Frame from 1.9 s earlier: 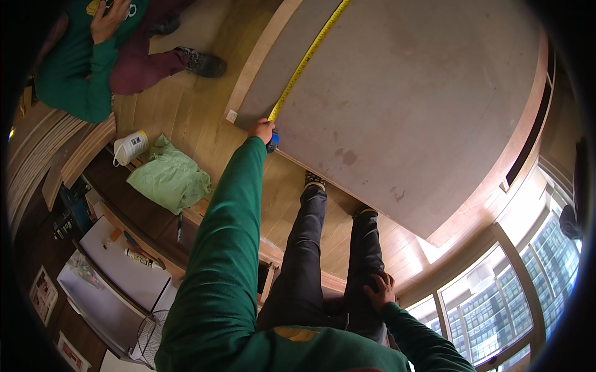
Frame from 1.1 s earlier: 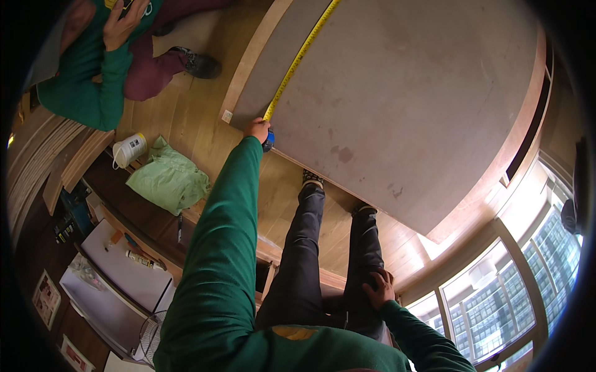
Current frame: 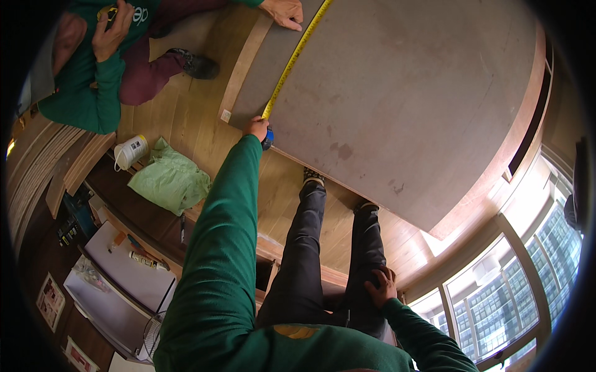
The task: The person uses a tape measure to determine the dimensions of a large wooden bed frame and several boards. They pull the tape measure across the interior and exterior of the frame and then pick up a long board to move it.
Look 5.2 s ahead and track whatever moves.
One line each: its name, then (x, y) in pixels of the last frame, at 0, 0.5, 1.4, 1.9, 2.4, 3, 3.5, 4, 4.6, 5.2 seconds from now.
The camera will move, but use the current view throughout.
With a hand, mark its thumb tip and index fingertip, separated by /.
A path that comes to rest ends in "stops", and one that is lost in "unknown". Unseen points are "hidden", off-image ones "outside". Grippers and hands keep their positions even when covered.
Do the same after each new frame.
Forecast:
blue tape measure with yellow blade: (267, 139) (267, 138) (265, 139) (257, 140) (254, 142) (256, 150) (291, 204) (299, 259) (289, 286) (296, 292)
left hand: (266, 121)/(265, 123) (266, 121)/(264, 123) (266, 122)/(265, 124) (258, 122)/(258, 124) (258, 121)/(260, 125) (262, 128)/(265, 129) (298, 179)/(299, 182) (310, 239)/(310, 241) (305, 267)/(304, 268) (312, 274)/(310, 274)

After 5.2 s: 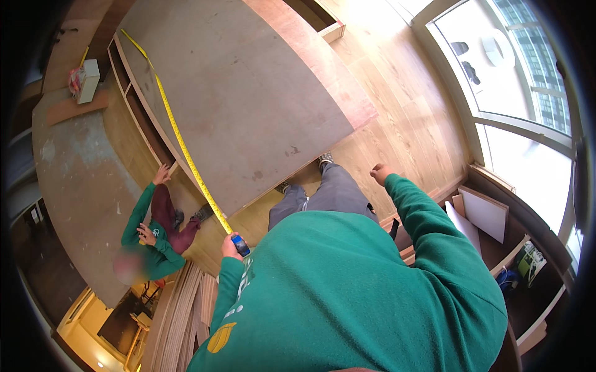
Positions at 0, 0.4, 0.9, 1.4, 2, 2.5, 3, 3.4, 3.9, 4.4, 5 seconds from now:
blue tape measure with yellow blade: (240, 245) (243, 245) (250, 242) (275, 272) (304, 307) (304, 311) (295, 247) (283, 267) (287, 254) (285, 254) (284, 262)
left hand: (232, 232)/(235, 233) (237, 233)/(240, 234) (243, 233)/(244, 233) (271, 269)/(273, 264) (301, 304)/(304, 301) (303, 312)/(306, 306) (312, 317)/(311, 311) (300, 311)/(300, 305) (290, 305)/(291, 300) (288, 304)/(288, 299) (300, 309)/(300, 302)
right hand: (370, 172)/(373, 172) (364, 167)/(368, 166) (371, 158)/(374, 156) (359, 146)/(359, 139) (276, 193)/(279, 196) (254, 204)/(258, 203) (289, 230)/(294, 232) (258, 218)/(260, 223) (273, 224)/(277, 229) (261, 203)/(263, 207) (262, 216)/(265, 218)

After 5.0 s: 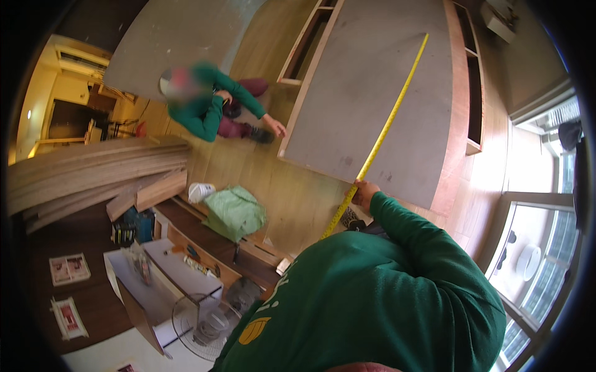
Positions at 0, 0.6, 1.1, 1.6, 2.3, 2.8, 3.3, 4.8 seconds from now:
blue tape measure with yellow blade: (330, 230) (327, 236) (289, 283) (290, 283) (298, 274) (321, 270) (401, 256) (482, 202)
left hand: (287, 282)/(288, 277) (296, 290)/(299, 283) (291, 278)/(295, 274) (292, 278)/(297, 274) (299, 271)/(303, 269) (326, 262)/(328, 262) (407, 240)/(408, 244) (485, 188)/(486, 192)
right hand: (357, 181)/(354, 185) (407, 208)/(411, 209) (405, 210)/(408, 212) (412, 213)/(411, 206) (415, 213)/(417, 215) (433, 219)/(434, 223) (475, 238)/(473, 241) (484, 163)/(481, 170)

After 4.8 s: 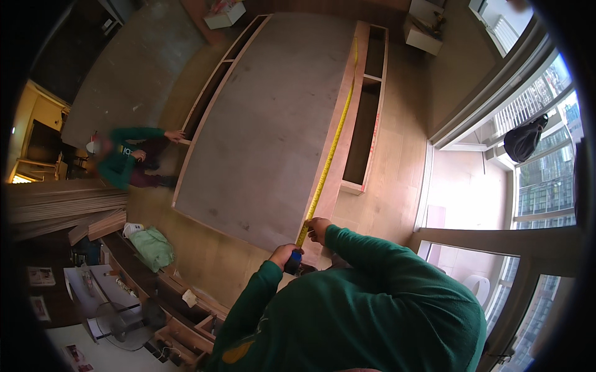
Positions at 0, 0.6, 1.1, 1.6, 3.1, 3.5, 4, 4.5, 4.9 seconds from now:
blue tape measure with yellow blade: (294, 261) (274, 304) (300, 278) (311, 286) (284, 326) (279, 330) (293, 313) (286, 327) (280, 328)
left hand: (296, 247)/(301, 252) (274, 291)/(272, 294) (301, 273)/(303, 276) (314, 281)/(316, 285) (291, 344)/(290, 346) (300, 341)/(299, 343) (300, 317)/(301, 316) (295, 331)/(299, 334) (290, 330)/(293, 333)
right hand: (306, 218)/(304, 225) (314, 192)/(313, 195) (322, 184)/(321, 186) (331, 199)/(331, 201) (353, 181)/(352, 182) (353, 180)/(350, 184) (345, 185)/(340, 189) (351, 184)/(347, 188) (355, 174)/(353, 175)

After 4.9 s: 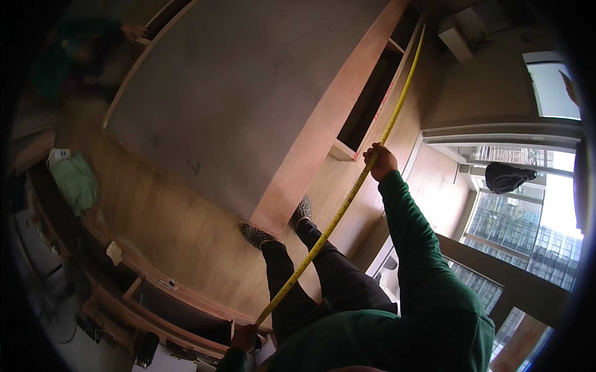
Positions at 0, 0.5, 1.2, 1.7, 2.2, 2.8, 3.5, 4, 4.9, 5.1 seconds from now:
blue tape measure with yellow blade: (255, 340) (308, 288) (391, 204) (388, 202) (378, 203) (343, 195) (340, 193) (335, 200) stops
left hand: (255, 329)/(257, 330) (304, 274)/(302, 277) (374, 198)/(371, 205) (371, 195)/(368, 203) (366, 194)/(363, 202) (339, 185)/(338, 193) (336, 185)/(335, 192) stops
right hand: (378, 144)/(373, 144) (396, 128)/(392, 129) (410, 89)/(409, 88) (407, 93)/(404, 93) (398, 97)/(394, 97) (379, 104)/(377, 105) (380, 104)/(380, 109) (412, 136)/(407, 132) (430, 132)/(434, 125) (431, 131)/(434, 125)

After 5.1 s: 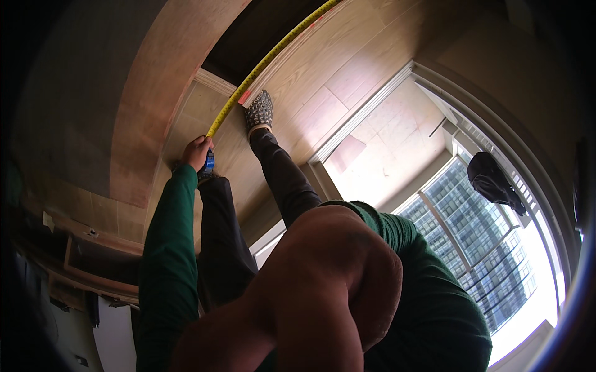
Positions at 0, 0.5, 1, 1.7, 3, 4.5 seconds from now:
blue tape measure with yellow blade: (208, 162) (207, 162) (210, 161) (208, 162) (197, 178) (199, 175)
left hand: (209, 138)/(208, 146) (209, 137)/(208, 146) (211, 135)/(211, 143) (212, 137)/(212, 145) (201, 157)/(200, 160) (200, 154)/(202, 157)
right hand: outside outside outside (249, 82)/(255, 95) (251, 79)/(262, 90) (253, 78)/(262, 89)

